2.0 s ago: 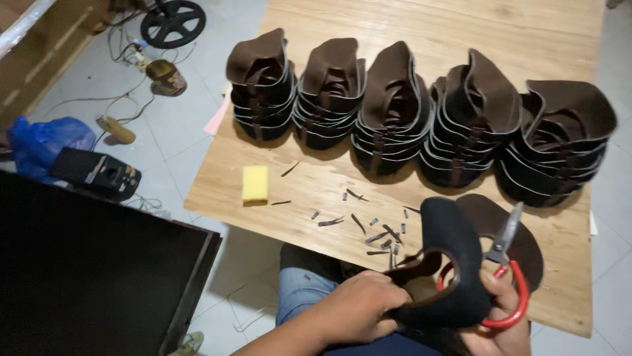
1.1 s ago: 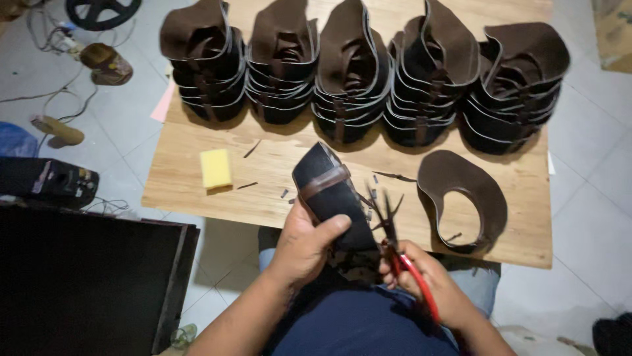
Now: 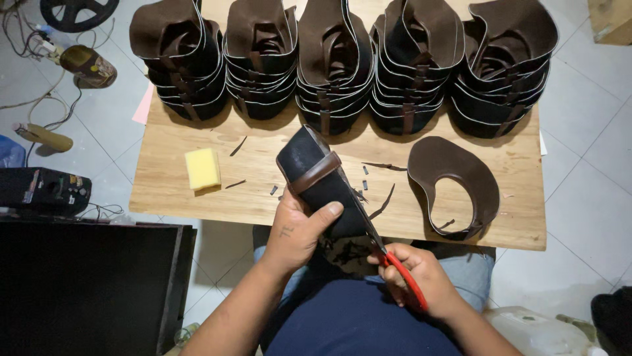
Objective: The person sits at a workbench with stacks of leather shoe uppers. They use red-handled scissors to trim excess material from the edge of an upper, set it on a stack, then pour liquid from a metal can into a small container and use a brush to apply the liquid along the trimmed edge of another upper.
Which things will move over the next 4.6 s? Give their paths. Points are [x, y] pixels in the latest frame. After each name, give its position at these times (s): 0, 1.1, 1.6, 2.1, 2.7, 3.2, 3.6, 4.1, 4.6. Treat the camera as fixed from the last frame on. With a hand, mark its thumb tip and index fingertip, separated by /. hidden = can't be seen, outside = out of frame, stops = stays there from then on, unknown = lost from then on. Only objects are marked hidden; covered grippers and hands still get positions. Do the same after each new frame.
red-handled scissors: [381, 248] [398, 254] [398, 250] [438, 206] [429, 250] [449, 239] [415, 266] [445, 230] [415, 279]
black leather shoe upper with brown lining: [321, 184] [339, 186] [340, 196] [341, 186] [370, 212] [376, 223] [381, 223] [383, 233] [346, 210]
left hand: [338, 207]/[329, 175] [349, 208]/[345, 178] [348, 214]/[337, 177] [357, 226]/[359, 198] [400, 246]/[392, 219] [399, 244]/[393, 216] [416, 252]/[402, 225] [401, 252]/[398, 221] [352, 216]/[340, 178]
right hand: [386, 274]/[374, 262] [410, 268]/[390, 274] [401, 265]/[393, 267] [406, 245]/[416, 217] [411, 254]/[425, 236] [424, 260]/[440, 231] [418, 268]/[426, 246] [420, 262]/[429, 235] [417, 306]/[411, 291]

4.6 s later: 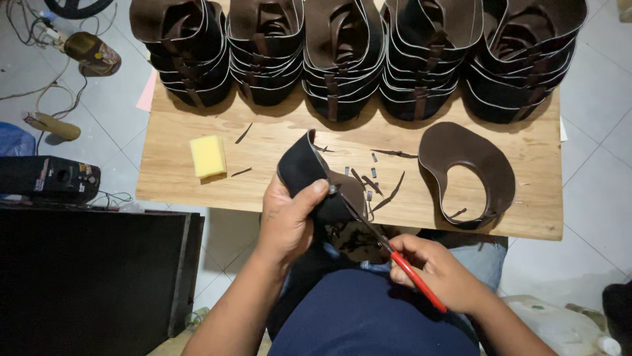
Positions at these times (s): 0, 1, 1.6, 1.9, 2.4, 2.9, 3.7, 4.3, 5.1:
red-handled scissors: [389, 248] [382, 241] [381, 238] [388, 226] [412, 206] [415, 198] [415, 204] [411, 206] [385, 248]
black leather shoe upper with brown lining: [318, 181] [331, 197] [336, 199] [334, 197] [342, 191] [350, 205] [354, 192] [352, 195] [319, 191]
left hand: [322, 186]/[313, 151] [345, 202]/[327, 167] [354, 213]/[338, 175] [353, 209]/[334, 172] [366, 225]/[354, 184] [366, 233]/[364, 200] [371, 245]/[376, 214] [366, 241]/[368, 206] [333, 199]/[319, 166]
right hand: [389, 272]/[386, 260] [389, 261]/[376, 257] [384, 258]/[378, 254] [386, 253]/[384, 246] [384, 233]/[399, 206] [385, 235]/[389, 209] [386, 236]/[392, 206] [383, 241]/[389, 216] [387, 271]/[382, 262]

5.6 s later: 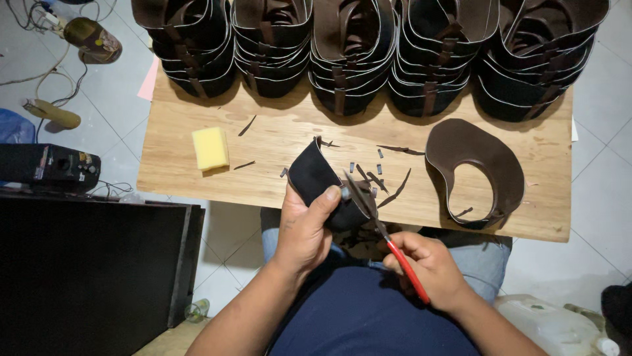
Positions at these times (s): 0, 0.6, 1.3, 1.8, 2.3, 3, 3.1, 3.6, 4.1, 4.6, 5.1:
red-handled scissors: [383, 234] [389, 236] [407, 233] [406, 226] [415, 217] [468, 208] [462, 209] [480, 215] [408, 237] [394, 239] [396, 237]
black leather shoe upper with brown lining: [324, 185] [330, 187] [308, 192] [280, 184] outside outside outside stops
black leather shoe upper with brown lining: [475, 173] [475, 173] [475, 173] [475, 173] [475, 173] [475, 173] [475, 173] [391, 203] [332, 170] stops
left hand: [336, 191]/[324, 160] [347, 199]/[337, 164] [294, 204]/[281, 177] [213, 192]/[227, 183] outside [191, 11]/outside [192, 13]/outside [416, 278]/[426, 238] [350, 196]/[336, 151] [344, 185]/[320, 149] [347, 181]/[322, 147]
right hand: [387, 262]/[385, 255] [391, 263]/[385, 246] [405, 256]/[396, 244] [403, 251]/[400, 243] [408, 238]/[409, 230] [465, 227]/[484, 207] [464, 231]/[480, 209] [444, 248]/[454, 219] [407, 264]/[396, 240] [400, 264]/[387, 254] [408, 261]/[386, 251]

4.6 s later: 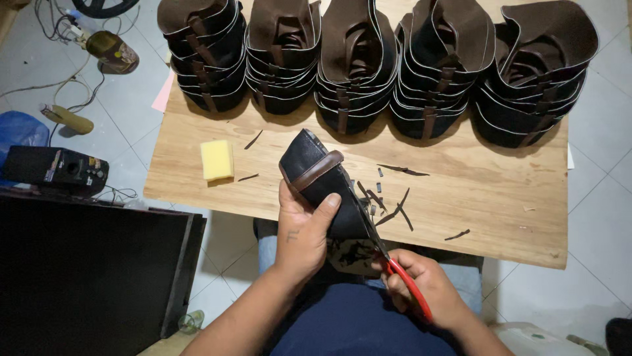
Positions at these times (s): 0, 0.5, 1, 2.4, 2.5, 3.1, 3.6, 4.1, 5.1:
red-handled scissors: [384, 254] [387, 253] [387, 253] [401, 276] [401, 277] [402, 280] [524, 318] [563, 172] [418, 204]
black leather shoe upper with brown lining: [321, 185] [326, 185] [335, 189] [373, 196] [362, 189] [355, 201] [347, 208] [341, 218] [294, 228]
left hand: [336, 198]/[315, 164] [339, 195]/[316, 162] [331, 190]/[333, 168] [399, 216]/[410, 189] [394, 216]/[394, 183] [387, 221]/[389, 194] [362, 228]/[369, 206] [352, 240]/[359, 216] [277, 253]/[284, 223]
right hand: [388, 279]/[378, 269] [397, 276]/[377, 266] [389, 274]/[380, 265] [402, 301]/[399, 286] [399, 298]/[396, 283] [400, 295]/[398, 285] [541, 317]/[505, 303] [535, 170]/[529, 186] [406, 213]/[407, 210]

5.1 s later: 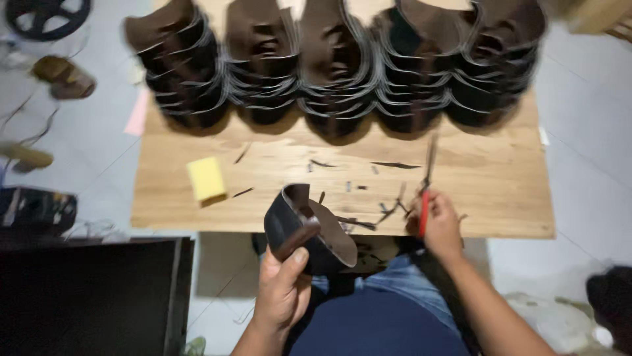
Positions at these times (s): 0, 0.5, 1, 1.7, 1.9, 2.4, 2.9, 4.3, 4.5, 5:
red-handled scissors: [426, 188] [263, 257] [228, 250] [236, 231] [243, 231] [321, 210] [372, 236] [406, 269] [409, 269] [412, 269]
black leather shoe upper with brown lining: [306, 229] [189, 228] [174, 229] [184, 213] [192, 214] [239, 196] [316, 206] [348, 219] [350, 219] [359, 223]
left hand: [305, 254]/[305, 223] [165, 247]/[144, 222] [139, 239]/[114, 215] [163, 215]/[140, 190] [172, 213]/[154, 190] [206, 221]/[214, 193] [336, 247]/[336, 227] [382, 234]/[370, 204] [387, 234]/[371, 200] [401, 244]/[384, 208]
right hand: [415, 198]/[416, 195] [265, 278]/[266, 269] [230, 257]/[231, 268] [238, 234]/[238, 250] [246, 237]/[249, 252] [306, 241]/[306, 215] [350, 252]/[364, 228] [413, 285]/[396, 280] [415, 285]/[399, 283] [414, 286]/[406, 282]

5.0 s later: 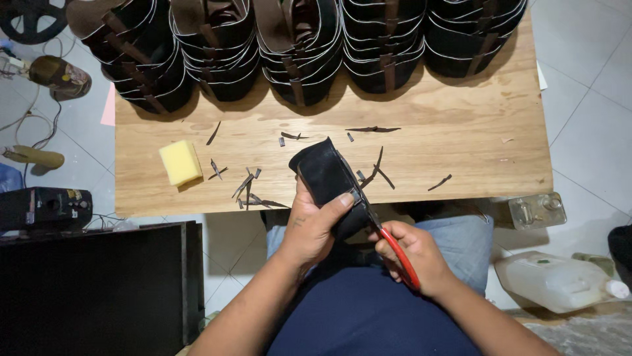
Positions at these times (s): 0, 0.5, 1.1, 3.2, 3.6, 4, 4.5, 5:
red-handled scissors: [378, 226] [389, 222] [391, 226] [389, 184] [386, 188] [434, 164] [438, 124] [445, 128]
black leather shoe upper with brown lining: [329, 186] [339, 189] [333, 181] [105, 4] hidden hidden hidden hidden
bunch of leather trimmings: [367, 176] [367, 176] [367, 176] [367, 176] [367, 176] [336, 187] [337, 182] [333, 187]
left hand: [349, 200]/[332, 164] [369, 203]/[355, 166] [360, 188]/[348, 156] unknown
right hand: [379, 244]/[373, 240] [386, 241]/[384, 238] [387, 251]/[379, 233] [389, 204]/[402, 183] [385, 207]/[402, 188] [432, 181]/[452, 167] [440, 133]/[449, 120] [332, 197]/[322, 166]

